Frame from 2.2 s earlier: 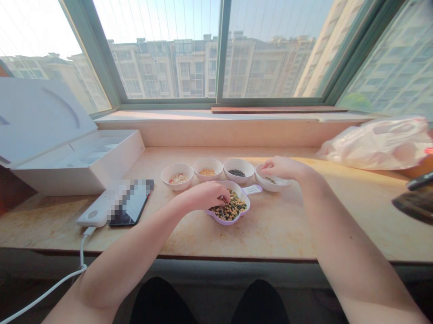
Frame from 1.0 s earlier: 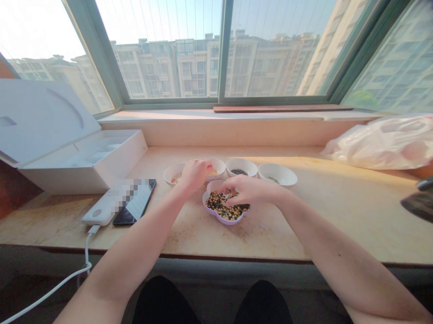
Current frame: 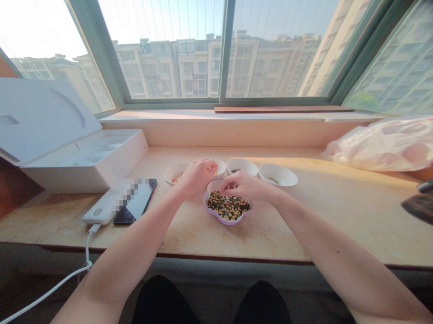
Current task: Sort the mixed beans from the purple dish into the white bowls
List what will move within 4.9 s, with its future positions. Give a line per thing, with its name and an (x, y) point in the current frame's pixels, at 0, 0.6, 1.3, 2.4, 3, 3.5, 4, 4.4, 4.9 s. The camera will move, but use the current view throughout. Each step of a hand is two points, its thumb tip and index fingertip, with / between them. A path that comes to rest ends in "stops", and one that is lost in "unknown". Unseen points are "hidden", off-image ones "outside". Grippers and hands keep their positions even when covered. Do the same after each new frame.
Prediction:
pale bean: (222, 192) (225, 176) (188, 174) hidden hidden hidden hidden hidden hidden
black bean: hidden hidden hidden (223, 190) (244, 160) hidden hidden hidden hidden
yellow soybean: hidden hidden hidden hidden hidden (231, 199) (232, 195) (208, 167) hidden
left hand: (216, 169)/(216, 174) (221, 178)/(224, 183) (184, 176)/(186, 181) (211, 188)/(210, 191) (229, 213)/(229, 210) (223, 202)/(229, 208) (227, 196)/(231, 200) (207, 167)/(210, 167) (212, 169)/(214, 168)
right hand: (224, 194)/(221, 197) (220, 178)/(227, 175) (240, 209)/(247, 211) (230, 195)/(223, 198) (250, 162)/(241, 163) (247, 165)/(241, 164) (244, 166)/(238, 165) (226, 198)/(217, 195) unknown

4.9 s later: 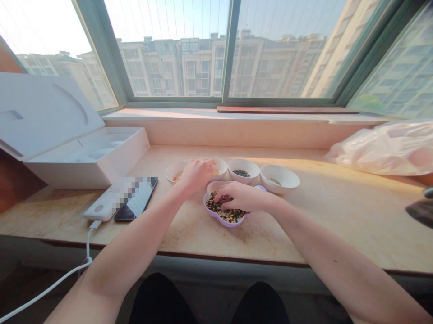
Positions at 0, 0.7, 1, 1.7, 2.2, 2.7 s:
yellow soybean: hidden (216, 202) (215, 198) (228, 170) (215, 167) hidden
left hand: (213, 169)/(215, 167) (212, 171)/(217, 170) (213, 171)/(218, 170) (226, 175)/(230, 176) (215, 167)/(216, 172) (212, 167)/(212, 172)

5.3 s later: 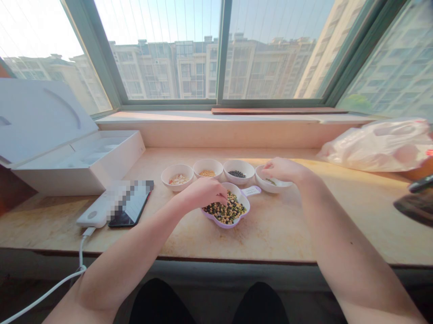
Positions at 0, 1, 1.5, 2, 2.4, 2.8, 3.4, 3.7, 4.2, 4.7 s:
yellow soybean: hidden hidden (213, 202) (214, 190) (223, 173) (213, 169) hidden hidden hidden hidden
left hand: (225, 200)/(224, 204) (204, 169)/(206, 174) (204, 170)/(207, 173) (206, 169)/(211, 170) (222, 178)/(226, 180) (212, 170)/(212, 175) (205, 167)/(204, 173) (207, 168)/(208, 172) (211, 173)/(210, 179) (213, 174)/(213, 180)

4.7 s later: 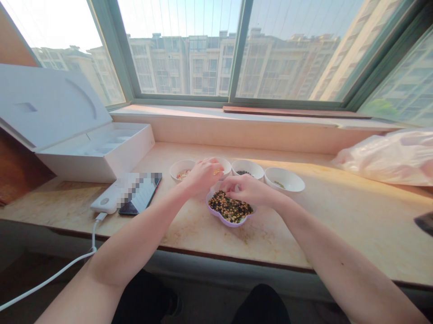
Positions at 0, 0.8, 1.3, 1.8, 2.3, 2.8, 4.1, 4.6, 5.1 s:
yellow soybean: (223, 188) (226, 172) hidden hidden hidden hidden hidden hidden hidden
green mung bean: hidden hidden hidden (224, 204) (224, 202) (273, 168) hidden hidden hidden
yellow soybean: hidden hidden hidden hidden hidden hidden (234, 190) (221, 167) hidden
left hand: (221, 173)/(220, 179) (226, 174)/(227, 177) (215, 166)/(216, 168) (219, 171)/(220, 178) (220, 172)/(223, 176) (230, 210)/(228, 206) (224, 193)/(234, 199) (218, 170)/(222, 169) (213, 165)/(217, 163)
right hand: (230, 194)/(221, 192) (236, 179)/(227, 164) (229, 213)/(229, 210) (228, 206)/(224, 209) (225, 204)/(223, 208) (273, 170)/(273, 173) (272, 172)/(273, 173) (230, 200)/(225, 201) unknown

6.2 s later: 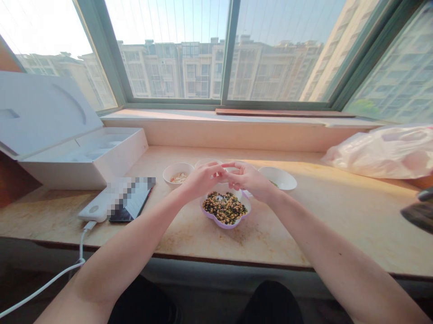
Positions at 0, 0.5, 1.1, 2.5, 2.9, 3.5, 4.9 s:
yellow soybean: (224, 172) (207, 166) hidden hidden hidden hidden hidden
left hand: (224, 177)/(224, 181) (206, 167)/(208, 171) (208, 169)/(211, 174) (209, 169)/(211, 172) (208, 170)/(211, 171) (209, 170)/(213, 172) (205, 169)/(205, 178)
right hand: (218, 175)/(218, 169) (216, 212)/(208, 208) (219, 206)/(212, 210) (222, 216)/(216, 208) (224, 209)/(223, 211) (222, 204)/(216, 209) (212, 214)/(206, 205)

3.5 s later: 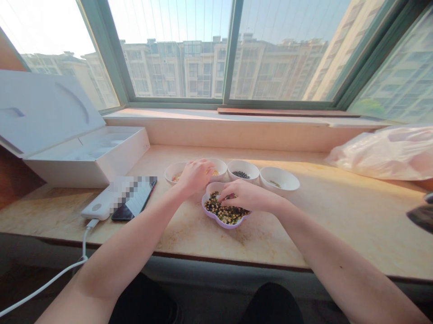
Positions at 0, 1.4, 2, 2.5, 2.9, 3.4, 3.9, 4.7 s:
black bean: hidden hidden (216, 205) (226, 177) (240, 170) hidden hidden hidden
yellow soybean: hidden hidden hidden hidden hidden (231, 205) (232, 190) hidden
left hand: (211, 170)/(214, 172) (207, 168)/(206, 177) (212, 171)/(214, 176) (218, 175)/(221, 181) (227, 211)/(234, 207) (224, 204)/(231, 211) (223, 192)/(232, 194) (211, 169)/(215, 168)
right hand: (224, 204)/(217, 208) (214, 214)/(207, 205) (220, 207)/(215, 210) (227, 180)/(224, 183) (242, 171)/(236, 172) (240, 171)/(235, 172) (240, 170)/(235, 171) (219, 212)/(211, 208)

